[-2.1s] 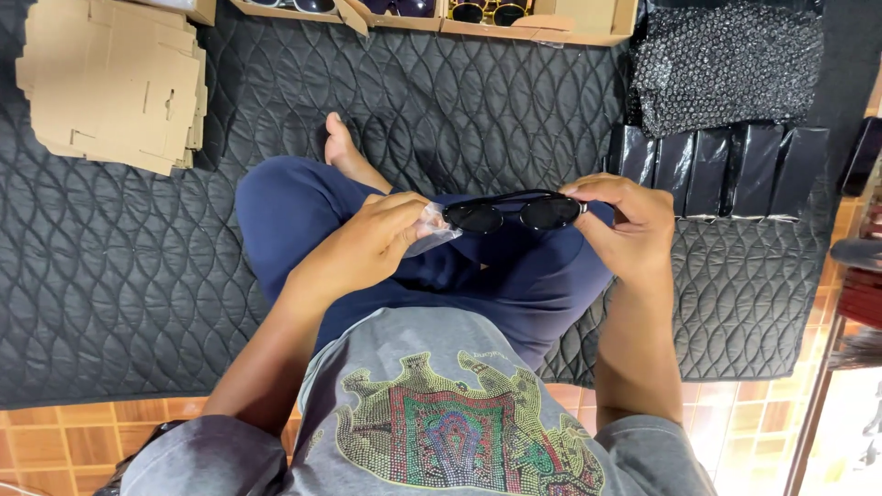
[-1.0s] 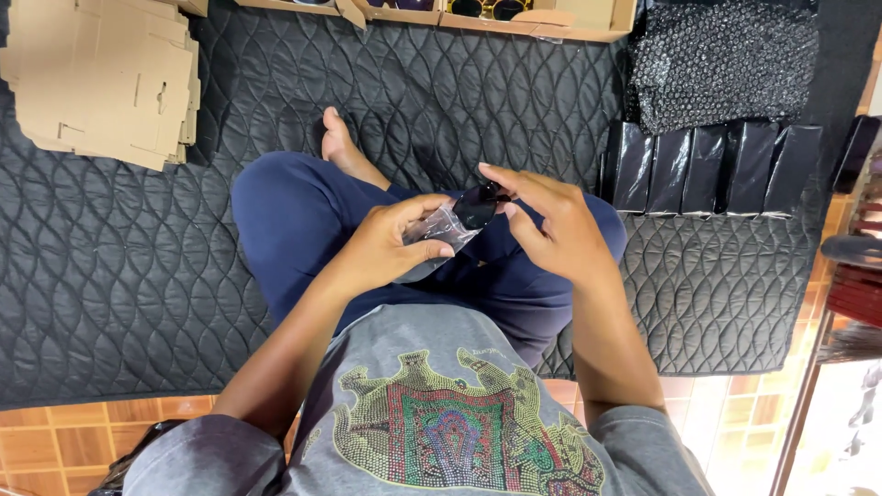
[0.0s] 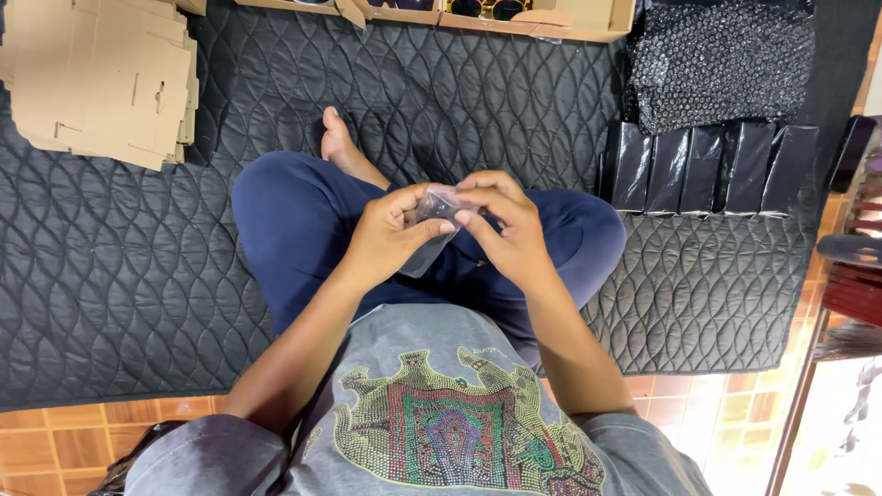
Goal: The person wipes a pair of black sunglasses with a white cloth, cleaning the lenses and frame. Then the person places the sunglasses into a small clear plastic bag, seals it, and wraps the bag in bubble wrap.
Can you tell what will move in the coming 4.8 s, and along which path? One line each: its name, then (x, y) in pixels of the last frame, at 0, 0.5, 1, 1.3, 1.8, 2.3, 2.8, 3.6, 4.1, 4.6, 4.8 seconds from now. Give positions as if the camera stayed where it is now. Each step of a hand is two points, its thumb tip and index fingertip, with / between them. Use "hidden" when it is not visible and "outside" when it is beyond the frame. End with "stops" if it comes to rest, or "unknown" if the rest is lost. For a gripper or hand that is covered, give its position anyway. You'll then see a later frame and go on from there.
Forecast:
black sunglasses: (430, 230) (434, 219) (457, 215) (442, 250) (451, 259) (445, 266) (442, 279) (439, 293) (441, 293) (445, 286) (441, 294)
small clear plastic bag: (429, 231) (434, 216) (458, 209) (444, 242) (452, 255) (446, 262) (442, 275) (440, 289) (441, 289) (446, 282) (442, 290)
left hand: (456, 222)/(453, 187) (446, 192)/(446, 180) (435, 214)/(454, 175) (442, 204)/(440, 184) (445, 217)/(442, 214) (442, 227)/(439, 222) (437, 237)/(441, 232) (431, 247)/(434, 244) (439, 248)/(439, 246) stops
right hand: (458, 211)/(453, 193) (466, 188)/(488, 177) (459, 203)/(475, 182) (459, 216)/(465, 195) (459, 215)/(461, 211) (453, 227)/(455, 223) (451, 237)/(452, 236) (447, 248)/(445, 248) (454, 251)/(453, 247) (462, 249)/(461, 243) (457, 252)/(457, 249)

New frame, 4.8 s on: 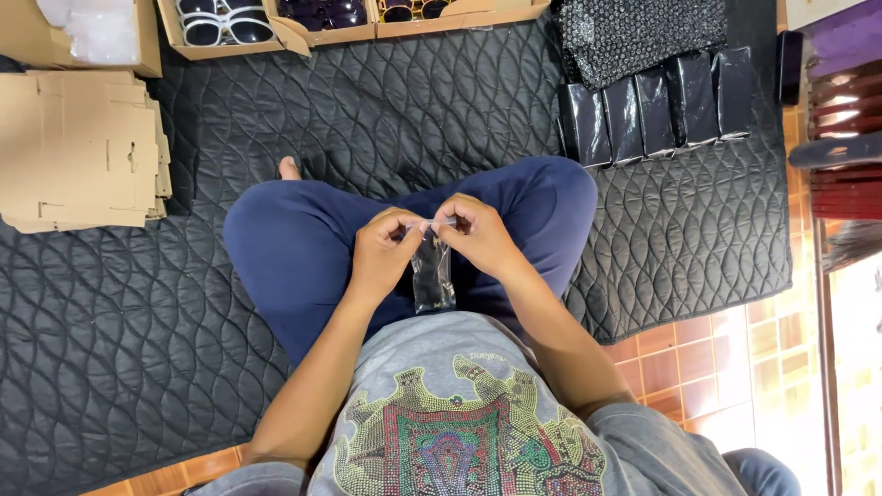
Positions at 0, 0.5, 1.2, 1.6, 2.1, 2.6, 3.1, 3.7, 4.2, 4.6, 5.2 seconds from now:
black sunglasses: (433, 271) (425, 268) (421, 269) (421, 267) (424, 268) (426, 267) (432, 243) (424, 222) stops
small clear plastic bag: (433, 267) (425, 264) (421, 265) (421, 263) (424, 264) (425, 264) (432, 239) (424, 218) stops
black bubble wrap sheet: (642, 36) (642, 36) (642, 36) (642, 36) (642, 36) (642, 36) (642, 36) (642, 36) outside stops
left hand: (423, 225)/(424, 224) (414, 228)/(417, 227) (411, 228)/(414, 226) (411, 226)/(413, 227) (414, 226)/(415, 227) (417, 225)/(418, 227) (437, 249)/(427, 202) (432, 220)/(425, 187) stops
right hand: (437, 228)/(437, 225) (428, 228)/(429, 228) (426, 228)/(426, 224) (433, 223)/(433, 226) (435, 226)/(431, 220) (430, 223)/(426, 219) (448, 203)/(443, 198) (592, 65)/(601, 54) (596, 31)/(600, 20) (627, 28)/(619, 19) (584, 41)/(586, 33)

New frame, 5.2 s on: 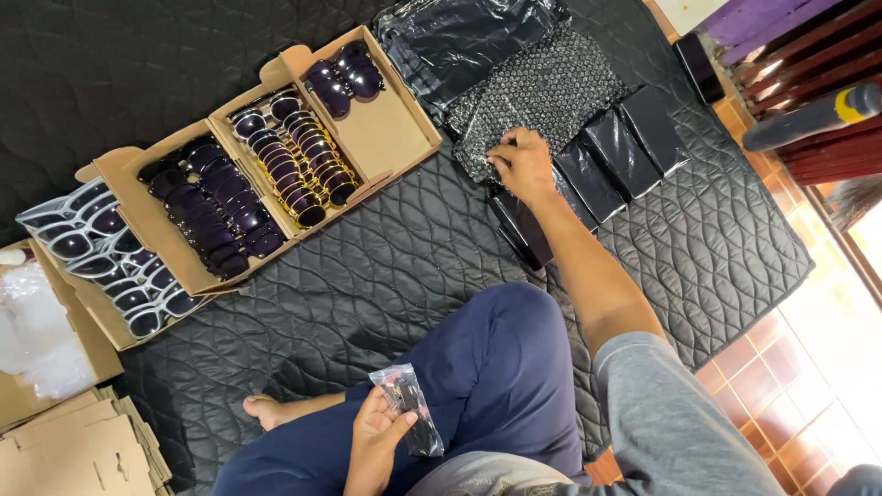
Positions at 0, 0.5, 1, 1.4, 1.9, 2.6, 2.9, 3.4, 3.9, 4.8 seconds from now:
black sunglasses: (411, 413) (410, 415) (411, 426) (413, 437) (417, 453) (512, 446) (529, 449) (533, 450) stops
small clear plastic bag: (408, 409) (408, 410) (408, 421) (410, 433) (413, 448) (505, 443) (524, 446) (529, 447) (531, 450) (535, 454)
black bubble wrap sheet: (536, 102) (537, 97) (562, 32) (519, 191) (534, 378) (550, 422) stops
left hand: (414, 412)/(400, 378) (415, 412)/(399, 378) (414, 422)/(401, 387) (418, 437)/(406, 406) (423, 451)/(405, 427) (503, 444)/(481, 421) (491, 452)/(494, 433) (495, 456)/(483, 430) (495, 455)/(479, 429) (498, 473)/(499, 454)
right hand: (491, 158)/(489, 152) (505, 122)/(504, 122) (627, 13)/outside (575, 267)/(562, 260) (551, 472)/(536, 440) (546, 476)/(571, 449) (570, 465)/(582, 447) (576, 457)/(577, 443) (581, 463)/(587, 460) (571, 475)/(583, 455)

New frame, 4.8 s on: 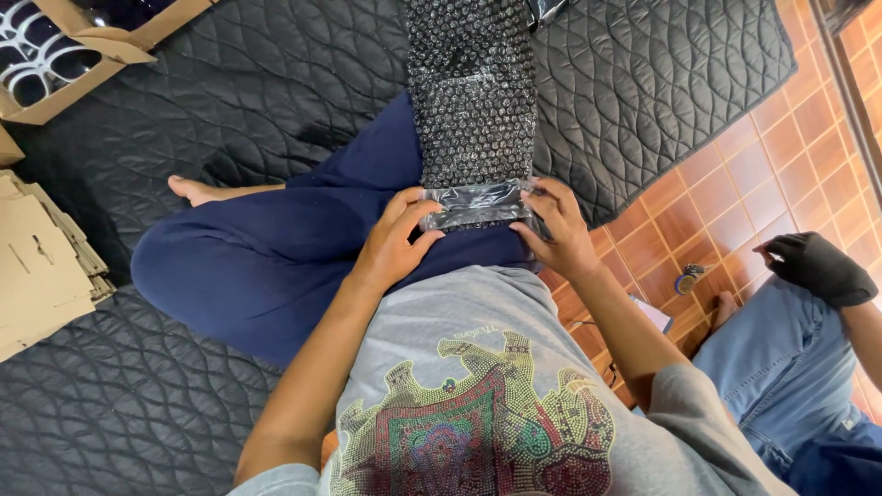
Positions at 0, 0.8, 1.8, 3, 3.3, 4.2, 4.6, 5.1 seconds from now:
black bubble wrap sheet: (473, 105) (471, 110) (472, 104) (481, 106) (479, 116) (466, 118) (460, 116) (454, 116)
left hand: (439, 233)/(440, 208) (442, 231)/(444, 215) (437, 206)/(439, 200) (428, 167)/(445, 166) (442, 219)/(443, 177) (421, 204)/(437, 179) (443, 205)/(444, 185) (428, 192)/(426, 176)
right hand: (512, 221)/(523, 192) (514, 223)/(511, 208) (514, 205)/(511, 202) (505, 210)/(510, 177) (505, 206)/(514, 179) (511, 198)/(507, 181) (510, 200)/(504, 178) (511, 189)/(503, 170)

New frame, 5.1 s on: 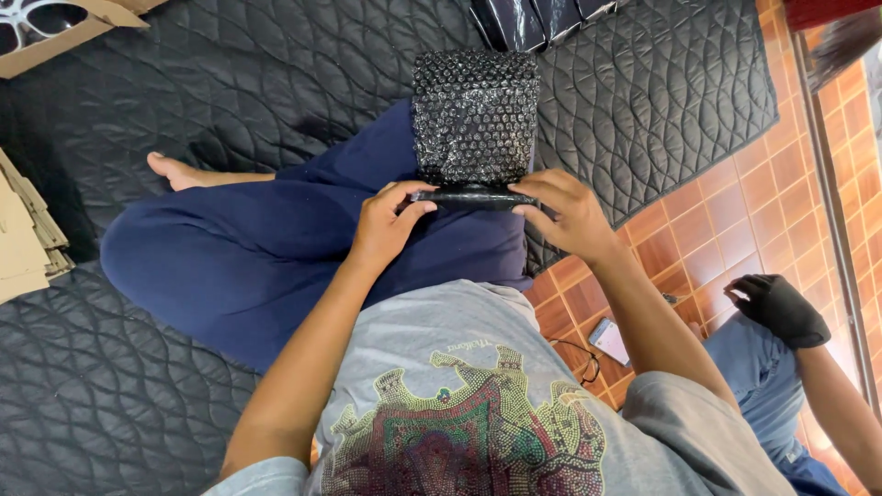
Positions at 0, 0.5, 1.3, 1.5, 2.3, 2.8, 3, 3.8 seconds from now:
black bubble wrap sheet: (475, 131) (475, 123) (473, 124) (472, 126) (476, 133) (470, 139) (472, 142) (467, 154)
left hand: (433, 200)/(432, 183) (428, 176)/(427, 170) (434, 197)/(427, 179) (435, 194)/(430, 181) (424, 192)/(429, 171) (426, 172)/(412, 156) (428, 173)/(423, 166) (424, 189)/(424, 192)
right hand: (516, 207)/(511, 187) (528, 184)/(519, 182) (524, 189)/(521, 183) (511, 200)/(512, 186) (525, 196)/(521, 182) (526, 182)/(529, 171) (521, 193)/(520, 178) (522, 186)/(516, 171)

